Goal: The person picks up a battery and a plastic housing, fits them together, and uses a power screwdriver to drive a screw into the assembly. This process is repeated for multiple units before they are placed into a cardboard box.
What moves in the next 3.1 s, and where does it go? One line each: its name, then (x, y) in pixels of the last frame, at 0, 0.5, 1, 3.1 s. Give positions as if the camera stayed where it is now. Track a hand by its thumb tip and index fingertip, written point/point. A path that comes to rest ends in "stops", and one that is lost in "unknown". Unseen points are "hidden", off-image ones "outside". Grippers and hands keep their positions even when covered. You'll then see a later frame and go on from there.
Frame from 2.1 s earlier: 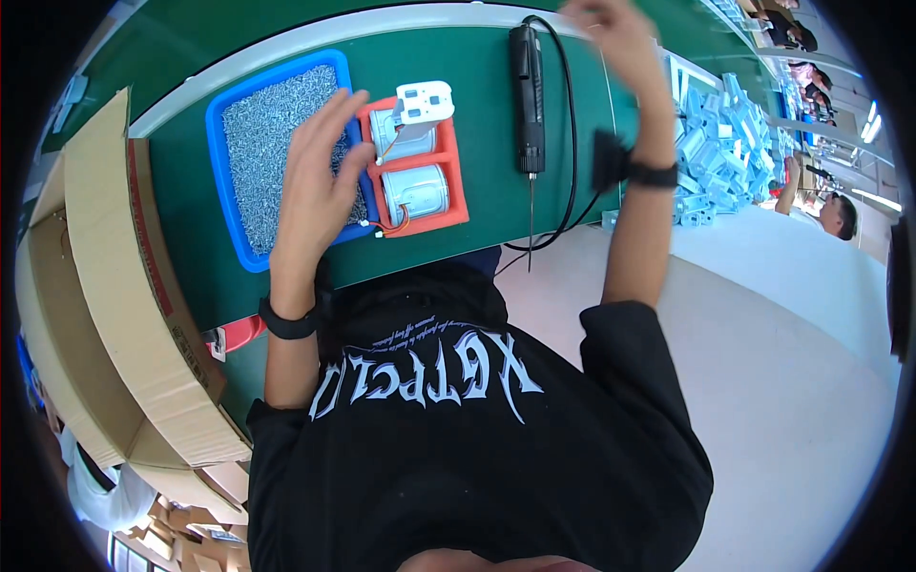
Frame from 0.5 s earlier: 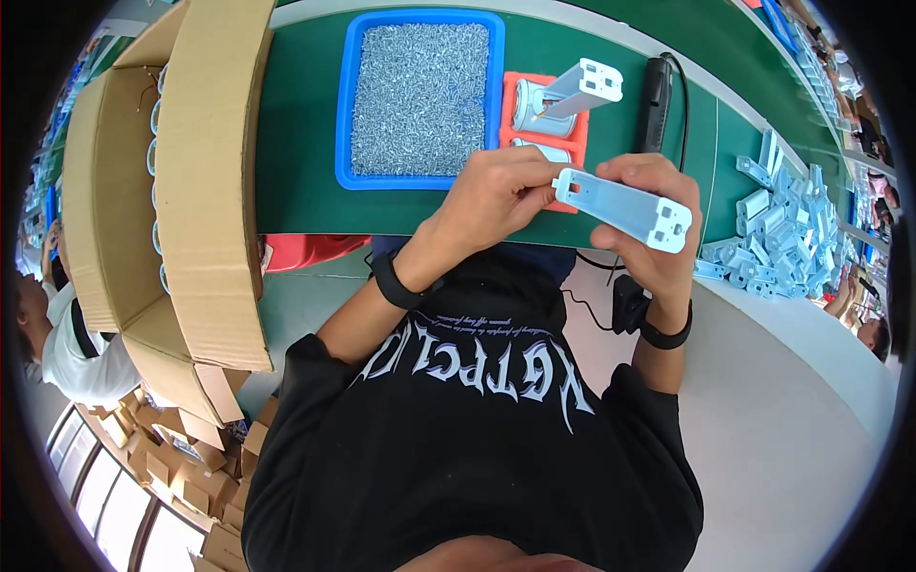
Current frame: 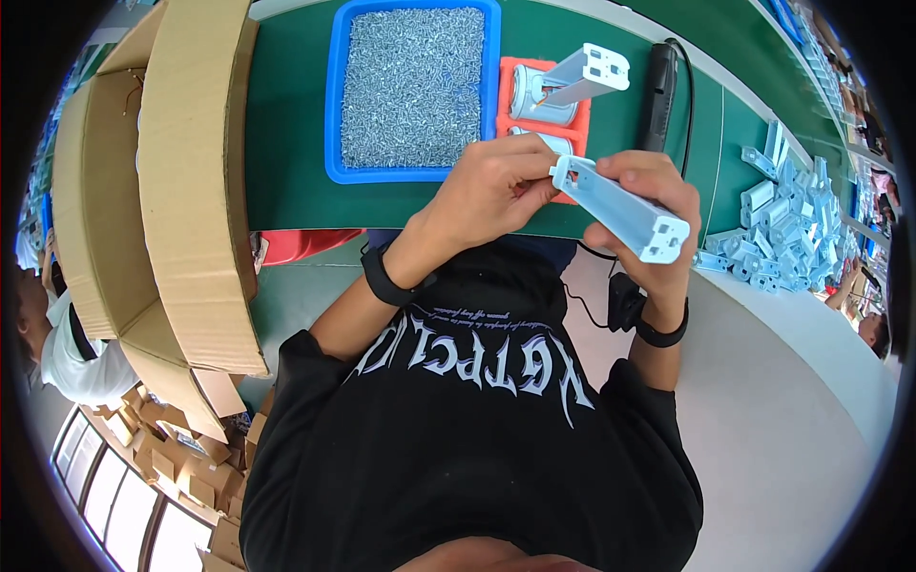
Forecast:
long light blue plastic housing: (621, 209) (573, 186) (559, 159) (582, 175)
light blue cylindrical unit with wires: (544, 144) (527, 160) (522, 159) (541, 157)
left hand: (557, 186)/(563, 173) (527, 186)/(531, 139) (527, 184)/(534, 138) (536, 169)/(541, 156)
right hand: (570, 240)/(622, 174) (551, 193)/(560, 150) (553, 177)/(557, 141) unknown

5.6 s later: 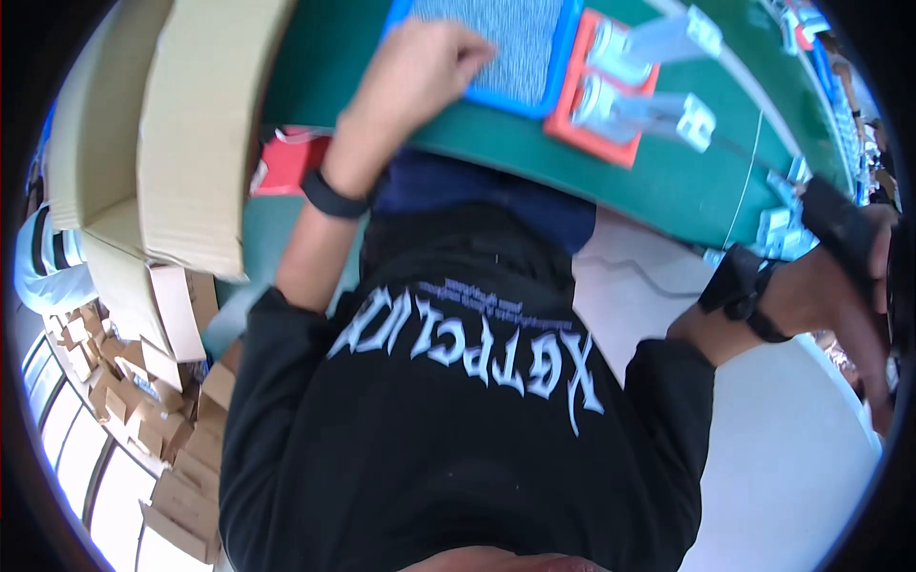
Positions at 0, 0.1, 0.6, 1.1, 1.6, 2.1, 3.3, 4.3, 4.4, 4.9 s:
black power screwdriver: hidden (880, 304) (883, 316) (891, 303) (880, 257) (871, 267) (849, 223) (878, 293) (875, 288) (862, 262)
long light blue plastic housing: (661, 114) (661, 114) (647, 132) (631, 129) (642, 135) (647, 150) (664, 158) (663, 141) stops
left hand: (480, 72)/(487, 58) (493, 71)/(507, 67) (594, 126)/(600, 118) (590, 132)/(601, 124) (601, 114)/(614, 110) (515, 81)/(522, 70) (604, 130)/(615, 112) (618, 128)/(628, 119) (620, 128)/(634, 123) (593, 102)/(624, 93)

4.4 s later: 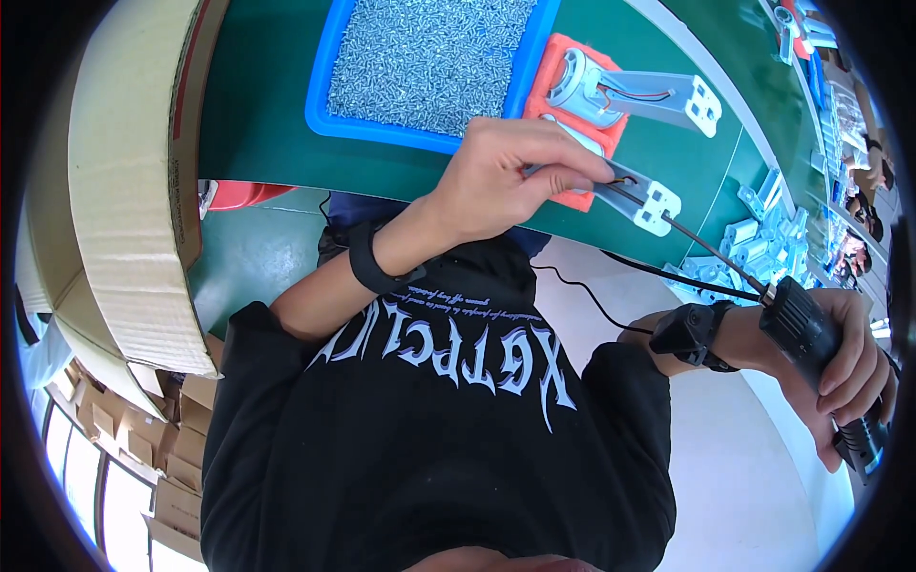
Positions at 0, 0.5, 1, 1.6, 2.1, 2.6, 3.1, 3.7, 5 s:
black power screwdriver: (830, 369) (818, 361) (806, 355) (804, 335) (826, 355) (823, 358) (798, 362) (789, 374) hidden
left hand: (583, 178)/(600, 177) (554, 150)/(593, 150) (467, 109)/(476, 103) (561, 160)/(574, 145) (564, 161)/(577, 156) (570, 170)/(587, 163) (462, 105)/(469, 96) (551, 146)/(559, 136) (578, 83)/(587, 70)
right hand: (835, 466)/(860, 424) (823, 484)/(844, 430) (783, 494)/(812, 422) (801, 471)/(826, 403) (826, 467)/(857, 418) (828, 472)/(854, 423) (794, 486)/(809, 432) (780, 490)/(799, 448) unknown

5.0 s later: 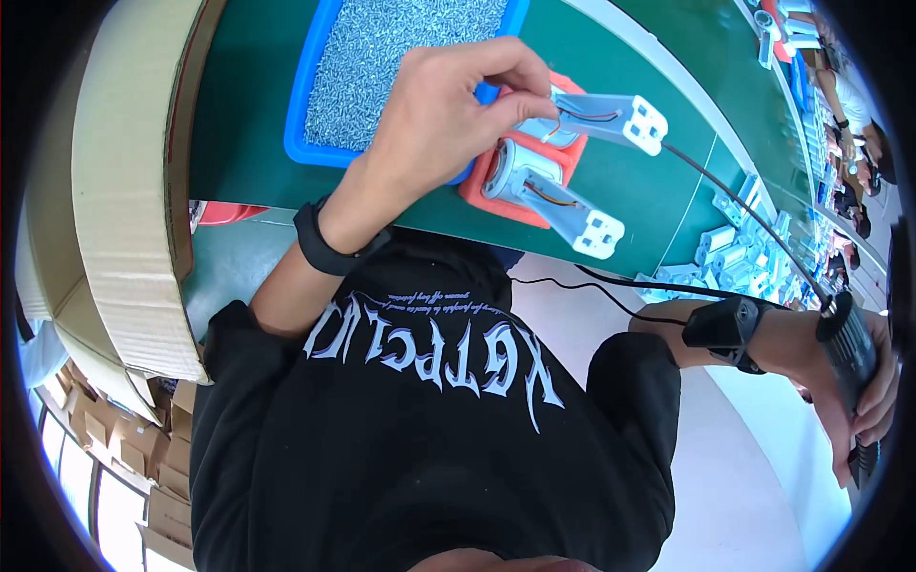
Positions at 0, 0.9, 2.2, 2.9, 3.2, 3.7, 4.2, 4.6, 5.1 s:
black power screwdriver: hidden (843, 306) (810, 296) (806, 272) (832, 303) (835, 306) (812, 272) (811, 261) (813, 255)
light blue cylinder and housing assembly: (587, 116) (598, 138) (581, 131) (591, 138) (595, 134) (589, 136) (578, 128) (578, 128) (587, 127)
left hand: (534, 106)/(543, 93) (581, 128)/(597, 120) (453, 102)/(453, 100) (549, 120)/(566, 106) (555, 114)/(571, 106) (559, 128)/(582, 120) (459, 111)/(468, 97) (448, 102)/(456, 96) (549, 106)/(566, 92)

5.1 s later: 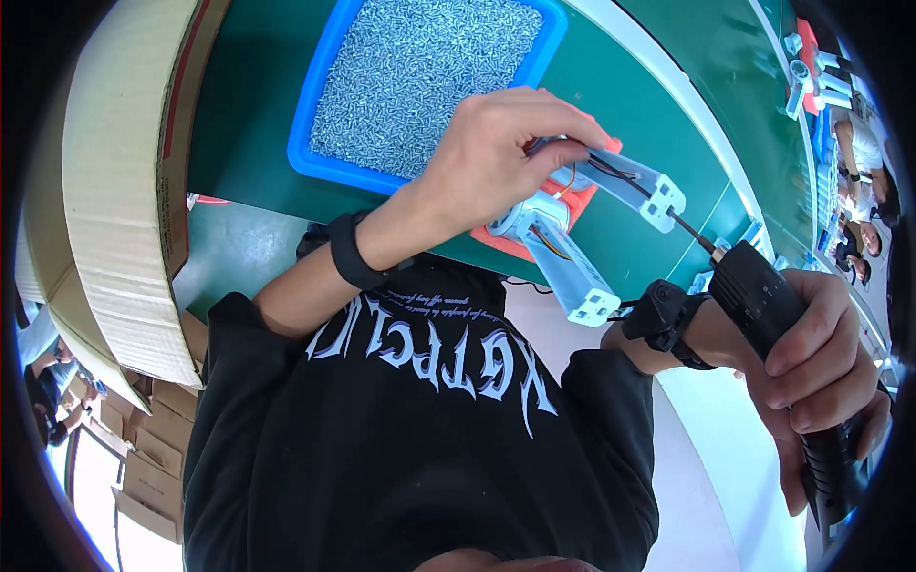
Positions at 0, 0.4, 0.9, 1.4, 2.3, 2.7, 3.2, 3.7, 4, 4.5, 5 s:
black power screwdriver: (796, 360) (803, 339) (812, 367) (810, 381) (789, 391) (784, 393) (777, 385) (767, 388) (791, 387) (691, 196) (593, 152)
long light blue plastic housing: (570, 269) (570, 269) (570, 269) (570, 269) (570, 269) (570, 269) (570, 269) (570, 269) (570, 269) (570, 269) (583, 107)
light blue cylindrical unit with wires: (530, 216) (530, 216) (530, 216) (530, 216) (530, 216) (530, 216) (530, 216) (530, 216) (530, 216) (530, 216) (576, 183)
light blue cylinder and housing assembly: (604, 169) (608, 169) (609, 173) (593, 173) (601, 180) (599, 180) (599, 181) (598, 187) (606, 182) (585, 156) (625, 84)
left hand: (570, 145)/(590, 133) (563, 144)/(582, 133) (558, 154)/(588, 157) (548, 157)/(577, 159) (570, 172)/(610, 140) (557, 193)/(605, 147) (546, 161)/(591, 142) (547, 170)/(600, 147) (555, 172)/(600, 151) (511, 226)/(561, 196) (605, 164)/(608, 82)
right hand: (779, 502)/(845, 449) (798, 486)/(846, 421) (811, 481)/(849, 435) (799, 498)/(849, 446) (776, 513)/(824, 473) (767, 520)/(822, 485) (760, 490)/(808, 465) (761, 507)/(807, 490) (770, 535)/(835, 489) (676, 188)/(687, 169) (567, 149)/(592, 135)

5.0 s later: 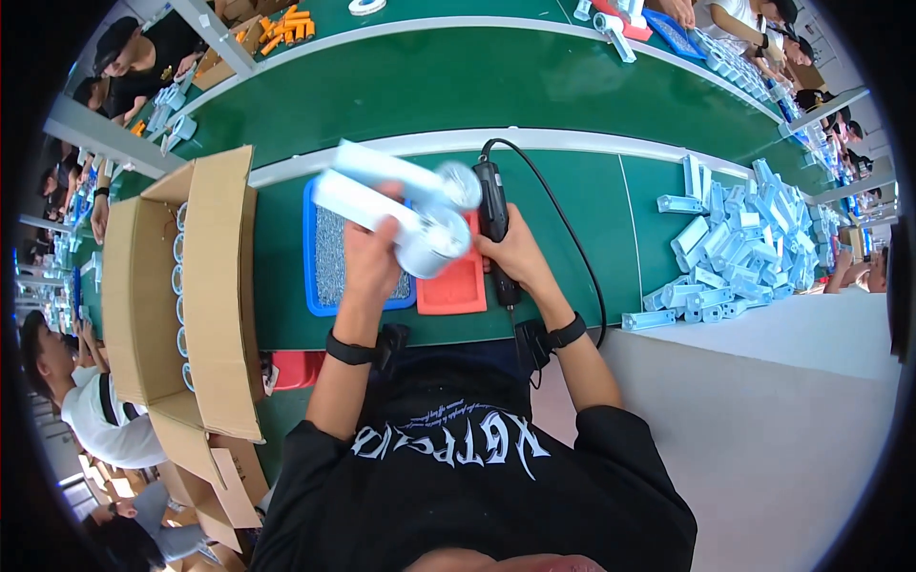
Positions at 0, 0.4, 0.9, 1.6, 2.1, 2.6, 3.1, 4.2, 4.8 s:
black power screwdriver: (495, 229) (506, 226) (504, 218) (527, 186) (534, 184) (528, 191) (528, 192) (490, 197) (490, 197)
long light blue plastic housing: (364, 204) (441, 62) (479, 10) (465, 5) (465, 5) (465, 5) (465, 5) hidden hidden
light blue cylindrical unit with wires: (432, 242) (433, 80) (436, 6) (436, 5) (436, 5) (436, 5) (436, 5) hidden hidden
light blue cylinder and housing assembly: (415, 177) outside outside outside outside outside outside hidden hidden
light blue cylindrical unit with wires: hidden hidden hidden hidden hidden hidden (173, 316) (440, 230) (440, 228)
light blue cylindrical unit with wires: hidden hidden hidden hidden hidden hidden (174, 356) (465, 284) (461, 287)
left hand: (415, 219)/(409, 184) outside (473, 17)/outside (331, 393)/(318, 357) (186, 326)/(182, 273) (214, 353)/(206, 290) (177, 346)/(169, 293) (459, 266)/(434, 207) (446, 253)/(438, 206)
right hand: (473, 238)/(489, 219) (489, 249)/(486, 220) (504, 263)/(486, 222) (522, 183)/(526, 170) (527, 179)/(529, 165) (524, 187)/(528, 174) (521, 191)/(525, 176) (476, 318)/(470, 257) (455, 318)/(461, 262)

